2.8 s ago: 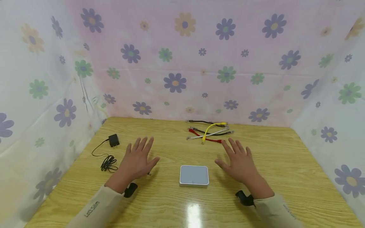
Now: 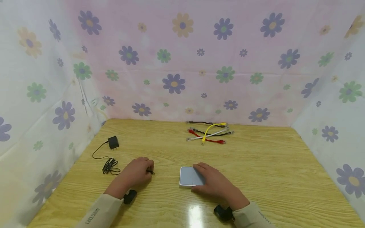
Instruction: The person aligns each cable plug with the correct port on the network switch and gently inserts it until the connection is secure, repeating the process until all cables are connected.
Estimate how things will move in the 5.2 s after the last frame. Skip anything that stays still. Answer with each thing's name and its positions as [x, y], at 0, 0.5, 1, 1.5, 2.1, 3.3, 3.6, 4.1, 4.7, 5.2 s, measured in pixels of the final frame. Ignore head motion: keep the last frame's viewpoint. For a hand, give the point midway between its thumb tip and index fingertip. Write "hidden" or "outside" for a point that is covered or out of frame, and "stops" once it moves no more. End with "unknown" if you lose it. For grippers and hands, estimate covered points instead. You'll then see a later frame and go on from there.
black power adapter with cord: [110, 165] [115, 165] [121, 167] [126, 167] [131, 166] stops
left hand: [146, 172] [154, 171] [162, 173] [167, 175] [170, 177] [173, 177] [173, 178] [173, 179] stops

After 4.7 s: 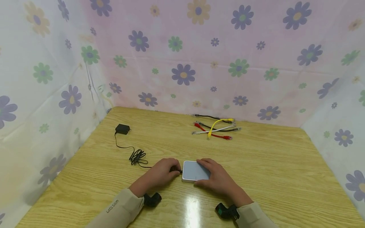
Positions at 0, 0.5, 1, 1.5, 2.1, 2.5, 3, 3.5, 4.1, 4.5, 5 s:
white network switch: [196, 171] [195, 171] [195, 171] [195, 171] [195, 171] [196, 171] [196, 171] [196, 170] [193, 169] [190, 167] [183, 165]
black power adapter with cord: [137, 156] [137, 157] [138, 156] [138, 156] [138, 156] [138, 157] [138, 157] [139, 156] [140, 150] [140, 148] [141, 143]
left hand: [176, 173] [176, 173] [177, 173] [177, 173] [178, 173] [178, 173] [179, 173] [180, 172] [178, 166] [177, 161] [178, 161]

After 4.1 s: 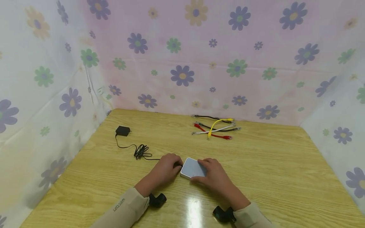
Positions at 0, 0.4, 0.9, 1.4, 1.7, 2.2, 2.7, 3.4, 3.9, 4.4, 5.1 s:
white network switch: [194, 169] [191, 167] [184, 166] [180, 160] [178, 156] [175, 154] stops
black power adapter with cord: [141, 151] [140, 149] [142, 144] [148, 136] [148, 133] stops
yellow ethernet cable: [216, 122] [216, 122] [216, 122] [216, 122] [216, 122] [216, 122] [216, 122] [216, 122] [216, 122] [219, 121] [227, 121]
left hand: [179, 166] [178, 162] [179, 162] [180, 159] [178, 156] [176, 154] stops
right hand: [191, 170] [186, 167] [180, 159] [179, 153] [178, 150] [176, 148] [180, 148] [196, 142] [204, 136] [204, 136] [208, 130]

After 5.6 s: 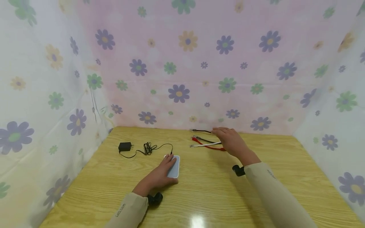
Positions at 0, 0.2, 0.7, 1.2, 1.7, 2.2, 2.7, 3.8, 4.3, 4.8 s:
yellow ethernet cable: [222, 140] [222, 142] [223, 150] [234, 168] [234, 171] [225, 168] [219, 169] [214, 171] [211, 171] [211, 171]
right hand: [211, 135] [216, 136] [217, 146] [210, 153] [198, 164] [193, 167] [187, 171] [182, 174] stops

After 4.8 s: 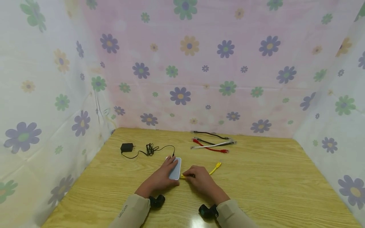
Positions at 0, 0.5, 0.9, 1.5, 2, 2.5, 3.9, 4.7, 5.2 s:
yellow ethernet cable: [211, 173] [210, 174] [210, 174] [211, 173] [212, 171] [195, 177] stops
right hand: [180, 176] [179, 176] [179, 177] [180, 177] [179, 174] [182, 167] [193, 148] stops

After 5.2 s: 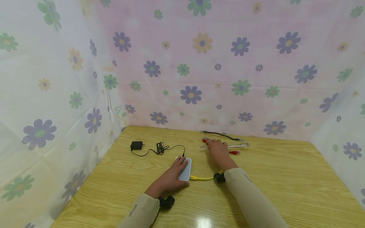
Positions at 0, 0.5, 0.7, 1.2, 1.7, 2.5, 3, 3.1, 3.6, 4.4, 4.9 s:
white ethernet cable: [229, 146] [229, 150] [228, 152] [225, 157] [230, 166] [230, 174] [230, 175] [230, 175] [230, 177] stops
right hand: [203, 147] [202, 151] [201, 153] [198, 158] [196, 162] [196, 168] [196, 171] [196, 171] [195, 173] [194, 175] [193, 175]

